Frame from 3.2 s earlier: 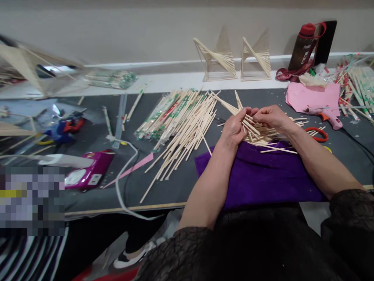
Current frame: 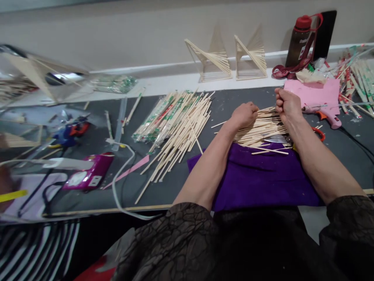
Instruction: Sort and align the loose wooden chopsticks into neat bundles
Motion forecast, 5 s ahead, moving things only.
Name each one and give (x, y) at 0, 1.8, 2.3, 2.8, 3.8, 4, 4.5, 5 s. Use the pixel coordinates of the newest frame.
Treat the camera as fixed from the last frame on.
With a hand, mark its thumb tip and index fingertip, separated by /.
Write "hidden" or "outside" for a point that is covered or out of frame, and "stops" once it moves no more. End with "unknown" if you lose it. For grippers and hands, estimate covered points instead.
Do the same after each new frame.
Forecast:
handful of bare wooden chopsticks: (190, 123) (168, 112) (178, 116) (154, 66) (193, 76) (205, 76) (216, 103) (220, 108)
right hand: (275, 88)/(277, 92) (264, 99)/(264, 101) (264, 100)/(263, 101) (262, 100)/(262, 102) (261, 102)/(261, 103) (260, 102)/(261, 104) (251, 102)/(253, 106) (246, 114)/(247, 114)

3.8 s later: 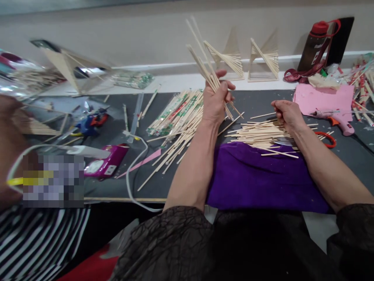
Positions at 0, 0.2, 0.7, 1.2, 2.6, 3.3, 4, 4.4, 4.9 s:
handful of bare wooden chopsticks: (213, 76) (223, 77) (230, 103) (233, 108) (253, 111) (250, 111) (251, 111) (243, 115) (242, 113)
left hand: (230, 80)/(228, 71) (237, 83)/(233, 76) (235, 90)/(243, 91) (237, 101)/(245, 94) (266, 119)/(267, 123) (263, 118)/(266, 122) (268, 119)/(264, 122) (255, 112)/(259, 113) (254, 114)/(260, 116)
right hand: (274, 104)/(274, 106) (273, 105)/(274, 107) (265, 104)/(266, 108) (258, 115)/(260, 116) (268, 106)/(267, 108) (268, 100)/(268, 104) (270, 103)/(271, 106) (278, 97)/(280, 102) (266, 111)/(265, 110)

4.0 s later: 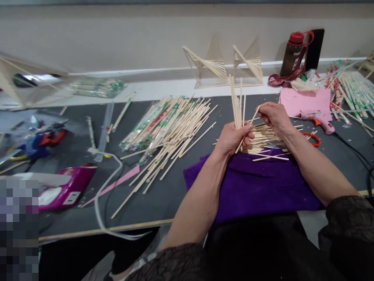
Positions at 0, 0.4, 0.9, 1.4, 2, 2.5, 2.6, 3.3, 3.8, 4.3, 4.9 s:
handful of bare wooden chopsticks: (239, 117) (231, 121) (230, 119) (238, 120) (223, 119) (242, 122) (243, 123) (244, 119) (242, 124) (243, 123) (238, 119)
left hand: (256, 124)/(253, 127) (243, 117)/(247, 118) (242, 120)/(248, 121) (251, 126)/(256, 129) (232, 113)/(243, 115) (254, 129)/(260, 133) (256, 129)/(261, 134) (256, 130)/(258, 136) (251, 123)/(255, 127) (252, 124)/(251, 127) (253, 127)/(247, 127)
right hand: (257, 108)/(258, 111) (264, 101)/(267, 106) (254, 116)/(253, 115) (258, 102)/(260, 108) (268, 99)/(271, 108) (248, 112)/(253, 118) (248, 113)/(254, 117) (246, 113)/(252, 118) (249, 114)/(249, 115) (258, 104)/(262, 109) (248, 116)/(248, 119)

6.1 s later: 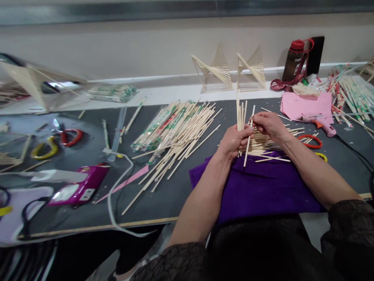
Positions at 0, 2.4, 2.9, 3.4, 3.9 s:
handful of bare wooden chopsticks: (241, 123) (254, 114) (234, 122) (237, 124) (241, 120)
left hand: (257, 128)/(251, 130) (250, 124)/(252, 123) (237, 113)/(244, 112) (236, 113)/(242, 115) (250, 122)/(252, 117)
right hand: (252, 118)/(251, 121) (280, 101)/(281, 107) (273, 102)/(274, 106) (247, 127)/(252, 132) (248, 129)/(253, 135)

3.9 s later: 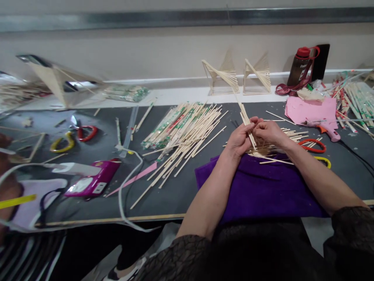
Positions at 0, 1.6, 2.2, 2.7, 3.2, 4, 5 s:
handful of bare wooden chopsticks: (247, 123) (240, 120) (223, 117) (224, 119) (229, 115) (214, 114) (231, 114)
left hand: (255, 124)/(257, 120) (254, 120)/(251, 124) (236, 111)/(234, 116) (232, 111)/(233, 113) (246, 113)/(244, 115) (229, 106)/(227, 112) (246, 115)/(242, 122)
right hand: (254, 131)/(258, 137) (252, 124)/(256, 133) (250, 130)/(252, 135) (268, 114)/(269, 118) (254, 127)/(251, 132) (259, 126)/(256, 128) (245, 137)/(248, 144)

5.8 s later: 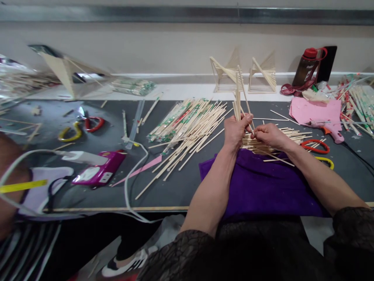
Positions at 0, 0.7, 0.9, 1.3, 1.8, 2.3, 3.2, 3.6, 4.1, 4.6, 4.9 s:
handful of bare wooden chopsticks: (238, 111) (234, 110) (236, 111) (236, 111) (243, 115) (250, 117) (254, 116) (269, 120) (280, 114) (270, 116) (253, 120)
left hand: (255, 114)/(250, 118) (251, 110)/(248, 115) (253, 112)/(250, 116) (253, 112)/(251, 117) (255, 118)/(256, 121) (259, 122)/(262, 125) (255, 124)/(251, 132) (265, 128)/(261, 126) (277, 116)/(277, 116) (268, 124)/(270, 124) (256, 108)/(262, 109)
right hand: (255, 135)/(252, 140) (252, 132)/(249, 137) (253, 134)/(250, 139) (252, 135)/(253, 140) (266, 118)/(265, 122) (266, 120)/(264, 118) (276, 111)/(276, 118) (289, 104)/(287, 109) (296, 99)/(293, 106) (293, 100)/(291, 106) (280, 106)/(280, 113)

